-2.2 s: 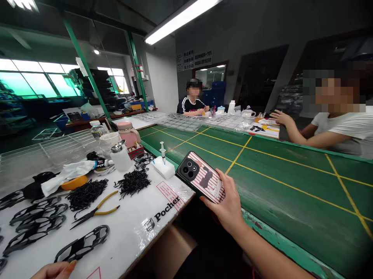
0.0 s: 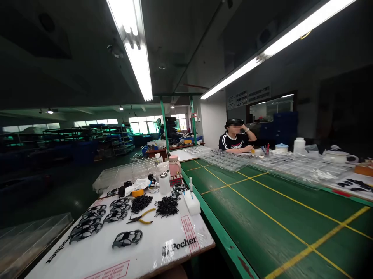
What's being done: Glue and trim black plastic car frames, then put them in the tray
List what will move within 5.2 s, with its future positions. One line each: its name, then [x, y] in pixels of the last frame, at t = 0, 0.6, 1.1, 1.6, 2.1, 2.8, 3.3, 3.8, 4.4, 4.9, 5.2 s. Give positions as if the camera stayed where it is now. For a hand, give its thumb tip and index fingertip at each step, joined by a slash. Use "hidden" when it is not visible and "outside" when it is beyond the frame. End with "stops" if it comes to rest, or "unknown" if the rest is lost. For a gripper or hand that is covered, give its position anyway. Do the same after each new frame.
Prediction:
black plastic car frame: [127, 238] [127, 238] [127, 238] [127, 238] [127, 238] [135, 211] [139, 202] [115, 188] [118, 195] [139, 201] [140, 204]

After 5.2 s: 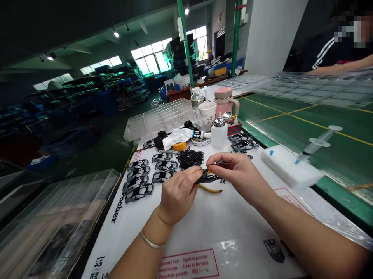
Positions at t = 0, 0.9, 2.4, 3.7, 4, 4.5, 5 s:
black plastic car frame: [206, 176] [201, 174] [209, 186] [203, 178] [199, 177] [199, 173] [200, 177]
left hand: [197, 181]/[203, 173] [193, 179]/[200, 172] [202, 191]/[199, 177] [190, 183]/[198, 174] [214, 162]/[222, 152] [231, 147]/[237, 143] unknown
right hand: [208, 166]/[208, 167] [205, 166]/[204, 166] [206, 185]/[202, 186] [205, 164]/[205, 167] [215, 157]/[215, 158] [211, 156]/[213, 148] [209, 167]/[206, 166]

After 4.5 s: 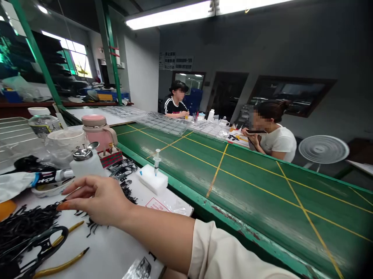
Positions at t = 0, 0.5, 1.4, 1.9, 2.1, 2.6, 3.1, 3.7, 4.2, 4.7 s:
black plastic car frame: [32, 253] [30, 259] [26, 274] [28, 269] [27, 274] [8, 278] outside [19, 273] [15, 255] outside
right hand: [46, 212]/[60, 195] [45, 231]/[39, 232] [45, 247]/[26, 254] [44, 254]/[23, 259] [34, 273]/[26, 263] [29, 243]/[30, 238] [15, 272]/[8, 269] [42, 218]/[44, 218] [51, 209]/[50, 203] [21, 244]/[5, 248]

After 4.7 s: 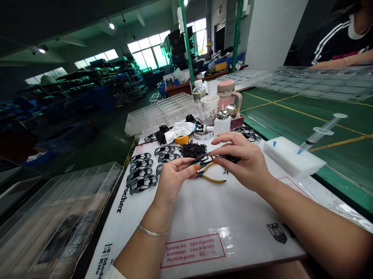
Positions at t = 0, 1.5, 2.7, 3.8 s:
left hand: [202, 165]/[196, 159] [196, 162]/[199, 166] [198, 164]/[196, 160] [197, 172]/[209, 166]
right hand: [215, 157]/[211, 155] [214, 160]/[210, 165] [209, 165]/[207, 162] [211, 160]/[211, 162]

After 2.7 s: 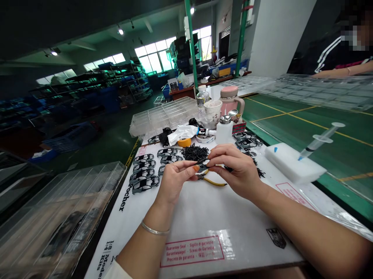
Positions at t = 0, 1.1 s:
left hand: [200, 166]/[198, 163] [198, 174]/[211, 168]

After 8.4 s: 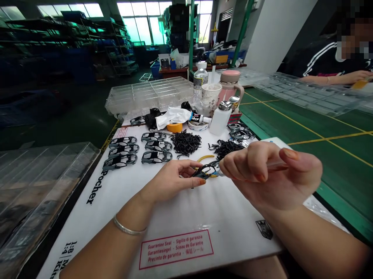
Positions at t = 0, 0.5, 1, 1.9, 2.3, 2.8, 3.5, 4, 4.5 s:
black plastic car frame: [206, 170] [205, 171] [205, 170] [204, 169] [204, 169] [204, 170] [208, 173] [224, 185] [226, 186]
clear syringe with blue tip: [269, 165] [266, 166] [266, 166] [267, 164] [268, 164] [267, 165] [281, 141] [279, 146] [274, 152]
left hand: [208, 182]/[205, 167] [206, 181]/[204, 166] [207, 182]/[204, 167] [206, 180]/[203, 166] [205, 181]/[203, 166] [206, 181]/[203, 165] [197, 176]/[203, 165] [210, 184]/[214, 187] [210, 186]/[215, 189]
right hand: [292, 151]/[271, 182] [282, 153]/[269, 182] [280, 153]/[268, 180] [280, 147]/[271, 178] [282, 147]/[272, 180] [283, 148]/[272, 179] [339, 86]/[301, 98] [315, 105]/[291, 143] [300, 113]/[287, 146]

